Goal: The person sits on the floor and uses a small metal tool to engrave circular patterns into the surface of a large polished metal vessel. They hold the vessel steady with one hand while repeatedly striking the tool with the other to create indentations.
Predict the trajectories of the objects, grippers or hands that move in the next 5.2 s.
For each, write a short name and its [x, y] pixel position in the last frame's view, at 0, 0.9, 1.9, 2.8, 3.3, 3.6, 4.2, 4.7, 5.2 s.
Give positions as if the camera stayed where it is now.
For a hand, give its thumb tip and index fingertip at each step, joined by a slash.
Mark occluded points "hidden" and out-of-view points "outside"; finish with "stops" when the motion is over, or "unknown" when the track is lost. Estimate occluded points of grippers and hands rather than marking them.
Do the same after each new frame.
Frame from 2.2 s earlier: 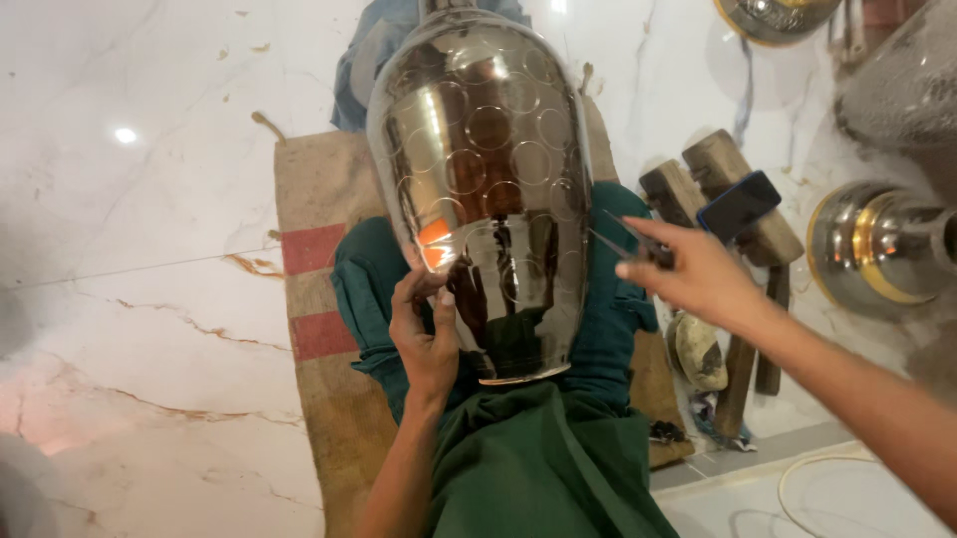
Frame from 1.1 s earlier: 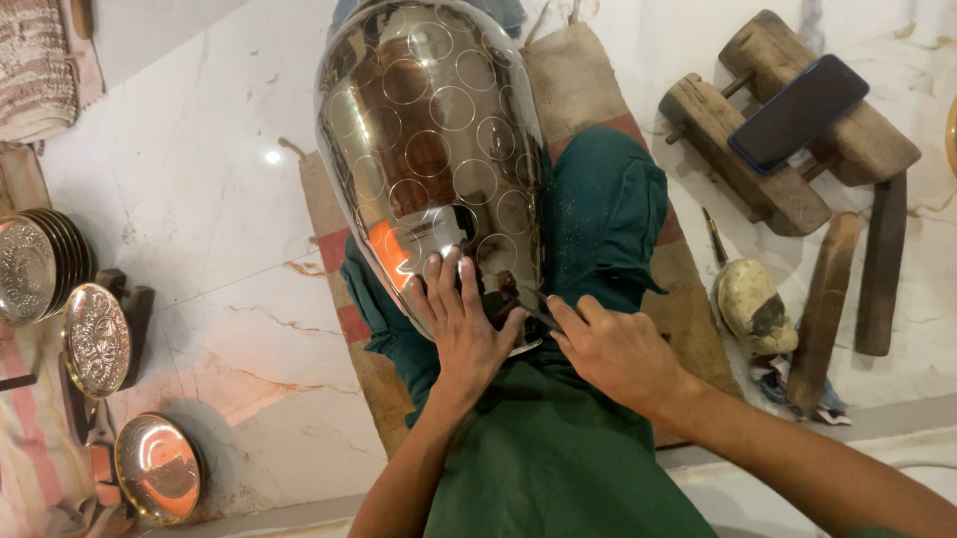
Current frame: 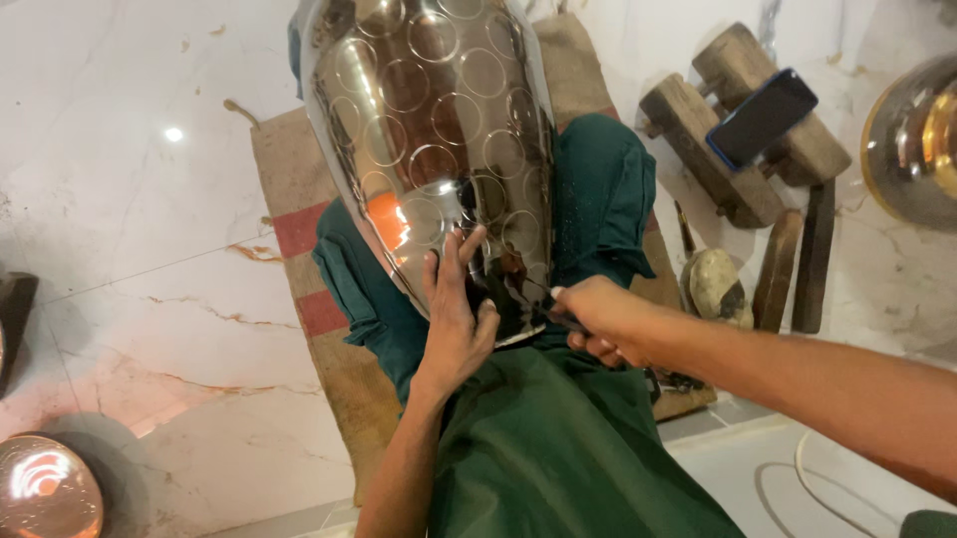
large polished metal vase with engraved circles: [437, 142] [433, 144] [448, 135] [450, 127] [443, 128] [445, 129] [448, 145] [442, 165] [453, 167]
small metal divider tool: [556, 311] [567, 264] [521, 283] [564, 301] [541, 267] [557, 281] [635, 93] [580, 65] [576, 72]
left hand: [484, 304]/[452, 230] [457, 291]/[412, 239] [526, 288]/[440, 239] [479, 298]/[442, 227] [474, 297]/[418, 226] [471, 293]/[411, 225] [302, 184]/[307, 172] [304, 117]/[357, 122] [324, 135]/[363, 135]
right hand: [561, 300]/[562, 325] [595, 287]/[562, 248] [576, 322]/[537, 274] [575, 290]/[577, 312] [554, 311]/[554, 275] [599, 314]/[586, 293] [603, 116]/[616, 96] [556, 69]/[557, 67] [560, 72]/[560, 85]

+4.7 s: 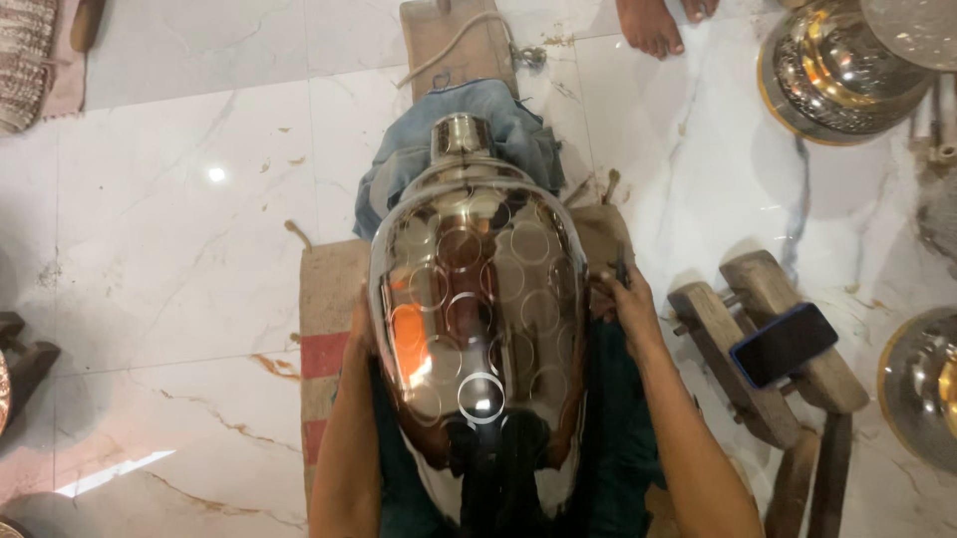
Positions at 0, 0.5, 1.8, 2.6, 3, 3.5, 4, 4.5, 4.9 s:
large polished metal vase with engraved circles: [478, 329] [488, 327] [504, 313] [477, 341] [477, 336] stops
small metal divider tool: [622, 269] [616, 267] hidden [609, 440] [569, 426] [556, 426] [590, 421] [585, 401] [598, 424]
left hand: [360, 265]/[406, 270] [374, 277]/[408, 280] [355, 291]/[405, 318] [553, 444]/[498, 367] [547, 426]/[493, 364] [553, 433]/[496, 367] [479, 453]/[407, 387] [406, 457]/[369, 420] [395, 436]/[369, 404]
right hand: [600, 270]/[600, 262] [602, 265]/[599, 271] [558, 247]/[560, 256] [614, 469]/[611, 419] [587, 467]/[580, 411] [616, 466]/[569, 415] [592, 462]/[572, 411] [588, 425]/[600, 431] [643, 451]/[608, 432]

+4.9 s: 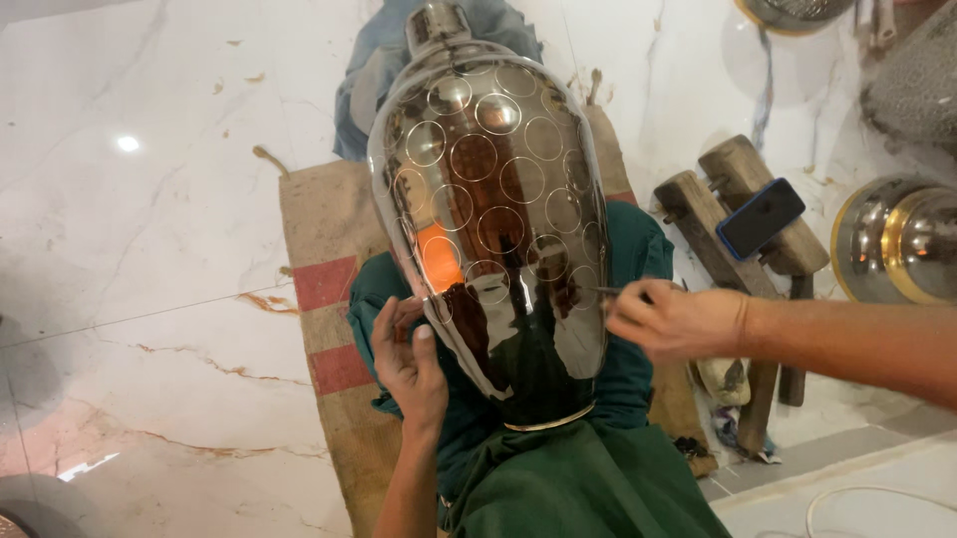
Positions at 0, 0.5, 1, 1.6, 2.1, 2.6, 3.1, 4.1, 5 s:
large polished metal vase with engraved circles: [490, 217] [488, 225] [481, 224] [478, 228] [459, 237] [466, 233] [495, 232] [512, 215] [528, 205]
small metal divider tool: [613, 294] [598, 307] [565, 303] [587, 302] [602, 301] hidden hidden [606, 333] [618, 344]
left hand: [423, 326]/[393, 298] [558, 325]/[463, 261] [560, 304]/[466, 259] [562, 314]/[478, 255] [473, 306]/[448, 256] [456, 316]/[437, 277] [505, 318]/[485, 283] [571, 336]/[546, 280] [572, 356]/[536, 286]
right hand: [657, 309]/[623, 299] [612, 324]/[600, 282] [605, 326]/[586, 293] [597, 322]/[579, 305] [603, 291]/[627, 308] [582, 347]/[570, 326] [592, 288]/[559, 253] [619, 357]/[610, 318] [607, 336]/[619, 316]

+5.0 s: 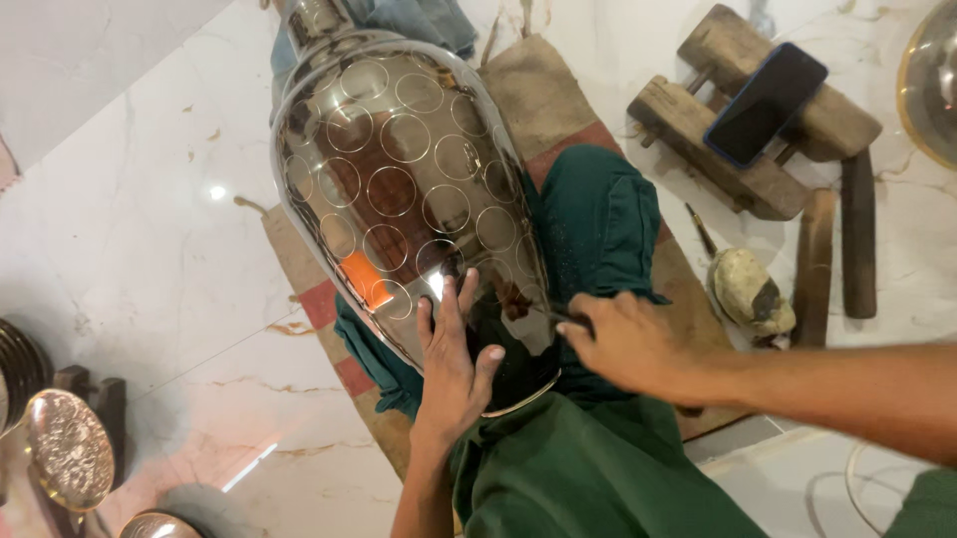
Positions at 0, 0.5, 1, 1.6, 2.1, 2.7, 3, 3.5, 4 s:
large polished metal vase with engraved circles: [411, 202] [405, 219] [402, 225] [402, 236] [392, 238] [378, 247] [377, 250] [390, 241] [418, 225]
small metal divider tool: [562, 315] [531, 303] [552, 286] [512, 331] [508, 328] [581, 305] [518, 306] [509, 277] [583, 339]
left hand: [499, 344]/[448, 281] [482, 351]/[438, 276] [480, 341]/[402, 290] [518, 321]/[419, 293] [521, 333]/[424, 291] [460, 350]/[425, 301] [455, 349]/[420, 302] [454, 337]/[400, 298] [515, 360]/[428, 309]
right hand: [547, 309]/[559, 284] [556, 323]/[559, 313] [565, 304]/[539, 266] [557, 351]/[514, 307] [537, 342]/[523, 324] [578, 297]/[600, 326] [546, 321]/[558, 329] [540, 293]/[508, 266] [600, 364]/[593, 325]

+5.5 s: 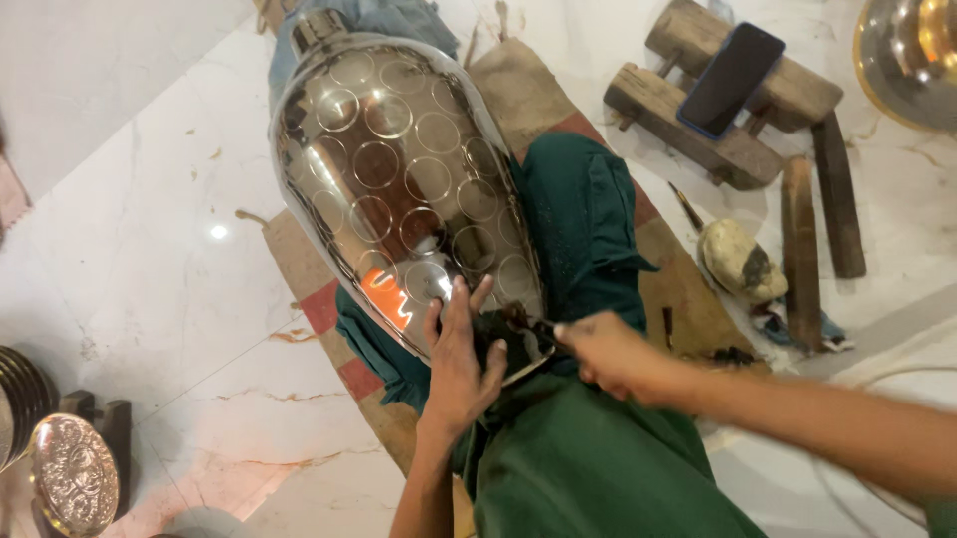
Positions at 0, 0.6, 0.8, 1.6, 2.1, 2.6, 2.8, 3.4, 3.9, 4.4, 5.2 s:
large polished metal vase with engraved circles: [407, 194] [405, 203] [404, 205] [410, 191] [409, 190] [409, 192] [408, 193] [408, 201] [408, 201] [433, 192] [425, 185]
small metal divider tool: [547, 330] [562, 325] [561, 311] [526, 326] [529, 303] [564, 312] [548, 295] [561, 309] [597, 131] [525, 75] [552, 78]
left hand: [495, 344]/[457, 280] [460, 346]/[386, 292] [449, 342]/[365, 312] [529, 327]/[434, 301] [493, 341]/[435, 291] [485, 348]/[437, 285] [483, 343]/[423, 284] [343, 327]/[318, 302] [288, 261]/[308, 241] [315, 193]/[370, 198] [284, 219]/[319, 212]
right hand: [559, 329]/[563, 334] [587, 356]/[552, 331] [603, 330]/[559, 312] [565, 355]/[536, 313] [574, 316]/[544, 305] [567, 306]/[586, 328] [553, 320]/[565, 314] [574, 330]/[532, 300] [573, 154]/[577, 140] [509, 81]/[511, 96] [481, 108]/[488, 108]

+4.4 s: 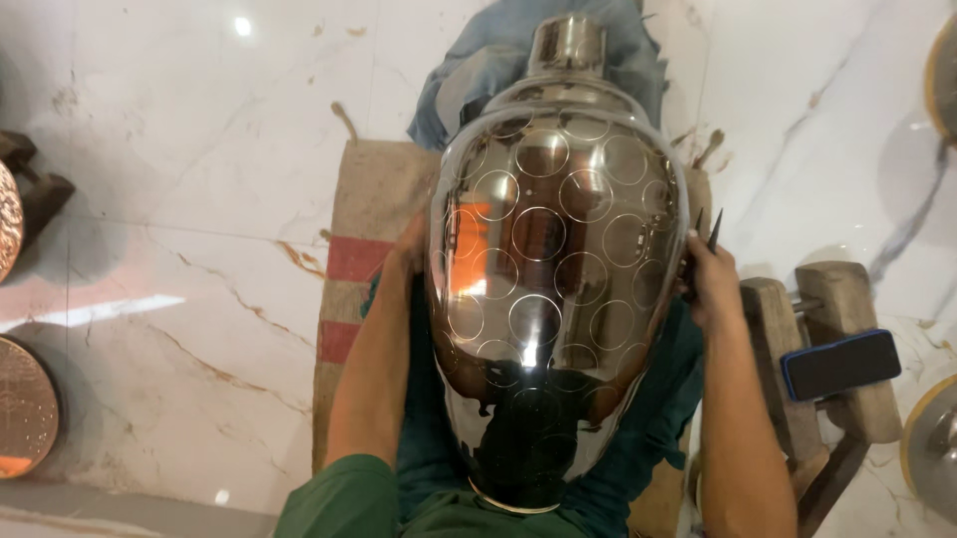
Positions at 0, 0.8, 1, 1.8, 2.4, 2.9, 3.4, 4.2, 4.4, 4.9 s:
large polished metal vase with engraved circles: [553, 269] [554, 261] [555, 266] [544, 274] [544, 282] [551, 331] [540, 313] [530, 301] [532, 301] [508, 328]
small metal divider tool: [707, 236] [720, 250] [723, 253] [730, 241] [699, 272] [652, 442] [621, 426] [609, 407] [596, 430] [643, 435]
left hand: [439, 167]/[477, 202] [403, 184]/[427, 187] [374, 215]/[385, 209] [391, 219]/[452, 230] [407, 215]/[423, 228] [601, 417]/[556, 356] [592, 402]/[549, 353] [601, 417]/[557, 361] [580, 441]/[547, 360] [551, 422]/[523, 350]
right hand: [689, 227]/[679, 239] [640, 217]/[641, 218] [696, 260]/[703, 252] [708, 255]/[726, 230] [693, 269]/[703, 249] [648, 469]/[655, 423] [633, 465]/[630, 407] [653, 465]/[624, 408] [652, 449]/[641, 434] [646, 423]/[672, 449]

